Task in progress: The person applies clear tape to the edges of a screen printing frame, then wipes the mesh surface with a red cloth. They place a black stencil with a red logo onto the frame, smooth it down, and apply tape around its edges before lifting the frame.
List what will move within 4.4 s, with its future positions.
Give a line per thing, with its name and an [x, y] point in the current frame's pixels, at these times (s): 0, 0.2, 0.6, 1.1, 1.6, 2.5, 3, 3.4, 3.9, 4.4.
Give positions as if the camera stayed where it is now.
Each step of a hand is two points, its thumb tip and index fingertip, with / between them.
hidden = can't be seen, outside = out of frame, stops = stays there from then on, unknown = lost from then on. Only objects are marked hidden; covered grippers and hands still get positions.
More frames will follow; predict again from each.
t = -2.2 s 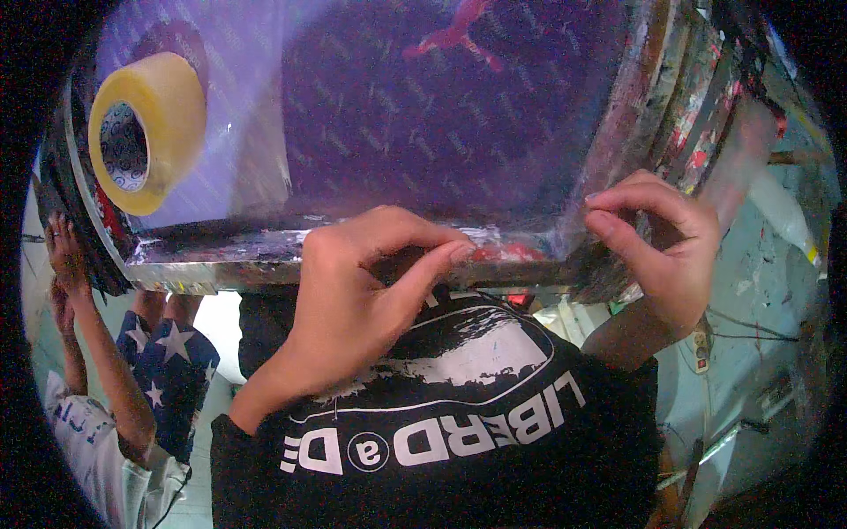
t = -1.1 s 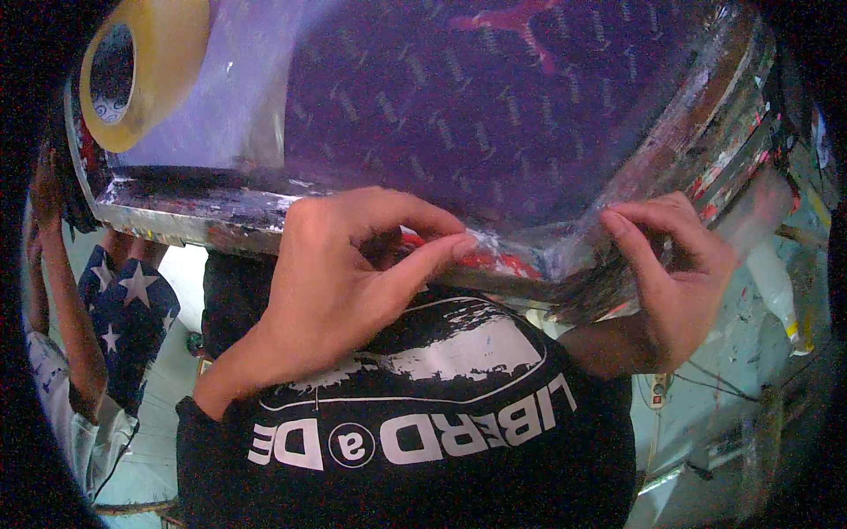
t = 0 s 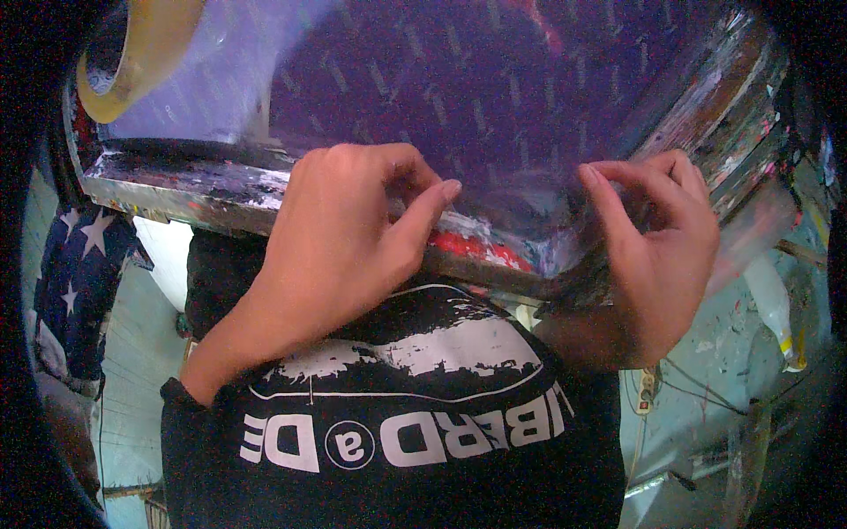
strip of clear tape: [519, 205] [526, 199] [529, 194] [541, 193] [546, 189] [555, 198] [543, 191] stops
left hand: [444, 190]/[418, 195] [451, 186]/[425, 190] [452, 186]/[424, 194] [471, 193]/[442, 198] [471, 190]/[444, 203] [484, 184]/[448, 204] [473, 176]/[433, 195] [472, 175]/[437, 186] [478, 174]/[437, 190] [480, 172]/[446, 193]
right hand: [600, 175]/[612, 164] [604, 170]/[615, 155] [604, 159]/[616, 150] [615, 151]/[627, 142] [617, 145]/[628, 141] [619, 143]/[626, 138] [617, 139]/[629, 136] stops

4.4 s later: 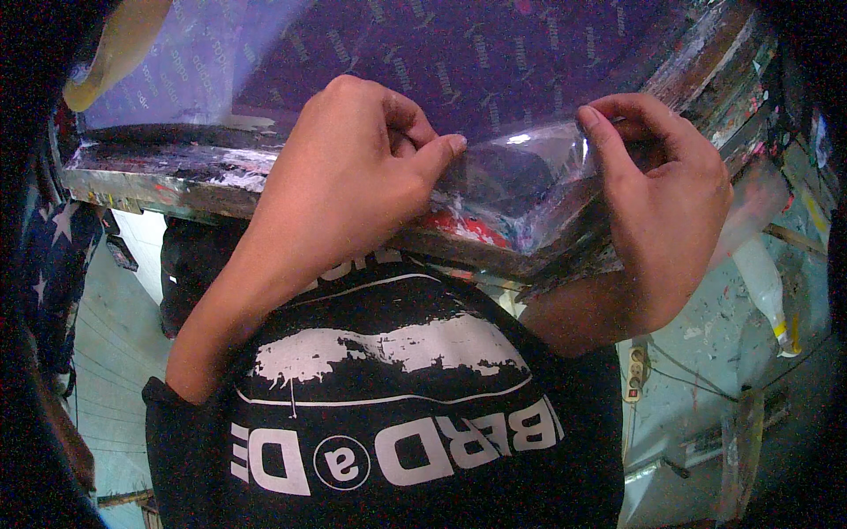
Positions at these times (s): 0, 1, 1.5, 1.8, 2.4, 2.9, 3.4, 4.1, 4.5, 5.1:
strip of clear tape: [521, 164] [526, 163] [529, 162] [531, 160] [527, 160] [518, 161] [525, 156] [545, 153] hidden hidden
left hand: [455, 145]/[419, 168] [460, 144]/[420, 162] [464, 143]/[422, 162] [464, 141]/[423, 159] [465, 142]/[421, 152] [446, 142]/[405, 142] [456, 155]/[426, 145] [463, 229]/[500, 209] [477, 241]/[522, 223] [124, 119]/[105, 74]
right hand: [601, 112]/[616, 108] [604, 114]/[618, 106] [606, 113]/[622, 106] [606, 113]/[622, 106] [601, 111]/[619, 105] [593, 108]/[627, 109] [600, 127]/[638, 114] [596, 96]/[630, 94] outside [158, 30]/[163, 1]

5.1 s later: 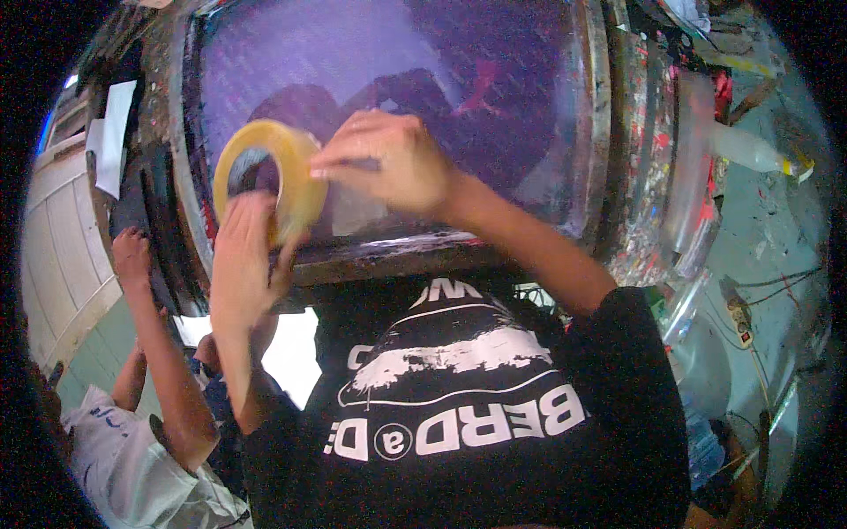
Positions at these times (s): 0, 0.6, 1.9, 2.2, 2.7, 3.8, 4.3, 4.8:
roll of clear yellowish tape: [270, 183] [293, 301] [271, 142] [284, 153] stops
strip of clear tape: hidden [458, 352] [605, 204] [664, 217] [648, 225] [512, 253] [515, 247] [506, 258]
left hand: [295, 234]/[277, 202] [360, 360]/[292, 334] [318, 163]/[289, 155] [423, 207]/[405, 152] [491, 274]/[532, 219] [471, 268]/[465, 260] [464, 278]/[457, 263] [461, 279]/[453, 264]
right hand: [323, 177]/[317, 161] [541, 329]/[535, 315] [634, 222]/[637, 205] [688, 207]/[693, 198] [680, 211]/[686, 203] [552, 249]/[543, 229] [556, 248]/[544, 222] [545, 263]/[539, 232]

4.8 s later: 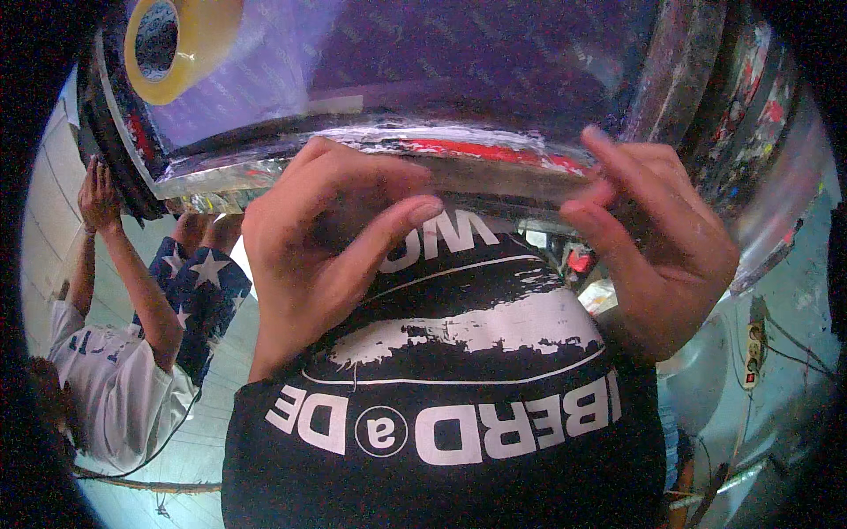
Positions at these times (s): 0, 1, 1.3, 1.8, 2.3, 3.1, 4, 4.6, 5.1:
strip of clear tape: [510, 188] [512, 234] [497, 242] [526, 210] [518, 128] [499, 116] [506, 111] stops
left hand: [425, 205]/[412, 180] [435, 223]/[421, 211] [426, 230]/[408, 215] [439, 202]/[427, 190] [447, 130]/[437, 135] [434, 108]/[420, 115] [439, 98]/[421, 109] stops
right hand: [576, 213]/[580, 158] [573, 251]/[583, 238] [551, 261]/[565, 255] [589, 231]/[597, 219] [592, 117]/[601, 109] [574, 92]/[581, 81] [579, 92]/[589, 83] stops

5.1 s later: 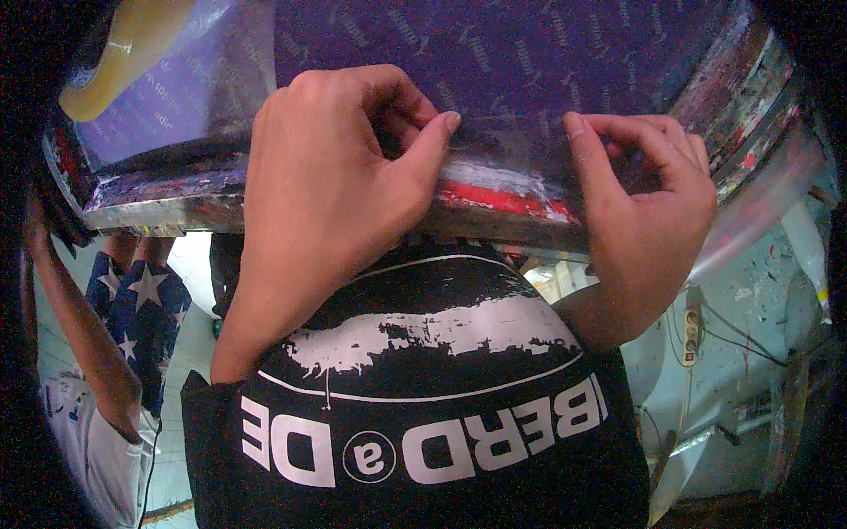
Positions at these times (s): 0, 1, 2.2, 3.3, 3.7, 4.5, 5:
strip of clear tape: [512, 142] [509, 141] [510, 151] [523, 149] [515, 147] [421, 132] [421, 132]
left hand: [441, 119]/[409, 125] [440, 116]/[408, 124] [441, 130]/[406, 111] [464, 187]/[493, 153] [452, 182]/[483, 146] [399, 184]/[415, 146] [326, 178]/[324, 134]
right hand: [588, 128]/[601, 123] [585, 127]/[598, 121] [574, 131]/[605, 142] [491, 206]/[530, 143] [473, 214]/[516, 143] [468, 211]/[491, 159] [439, 207]/[456, 148]

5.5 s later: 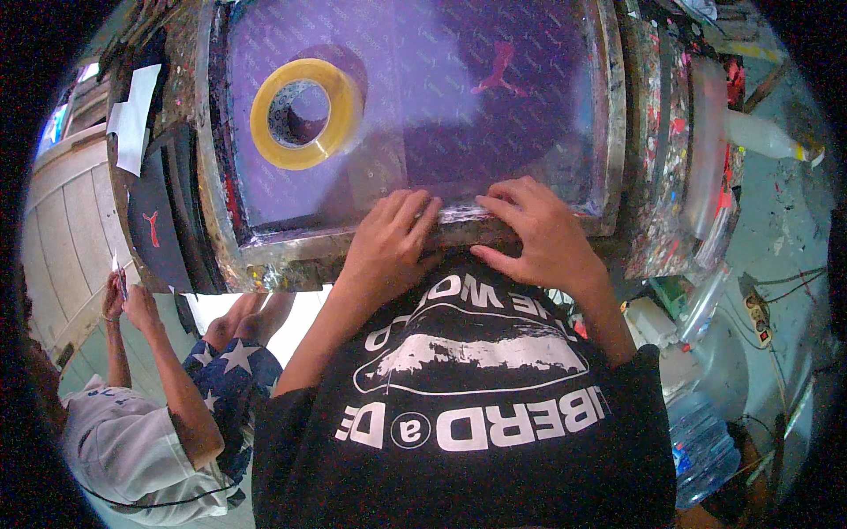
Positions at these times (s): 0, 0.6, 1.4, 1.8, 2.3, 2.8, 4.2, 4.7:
roll of clear yellowish tape: [304, 112] [304, 112] [304, 112] [304, 112] [302, 114] [313, 245] [328, 282] [338, 316]
left hand: [433, 241]/[431, 208] [436, 246]/[434, 211] [433, 252]/[431, 219] [432, 243]/[422, 201] [328, 175]/[315, 141] [349, 310]/[323, 291] [380, 356]/[321, 340] [344, 418]/[322, 420]
right hand: [483, 242]/[487, 204] [482, 250]/[501, 208] [485, 239]/[492, 196] [481, 215]/[477, 192] [337, 128]/[334, 74] [366, 265]/[354, 232] [549, 389]/[534, 380] [558, 452]/[609, 443]

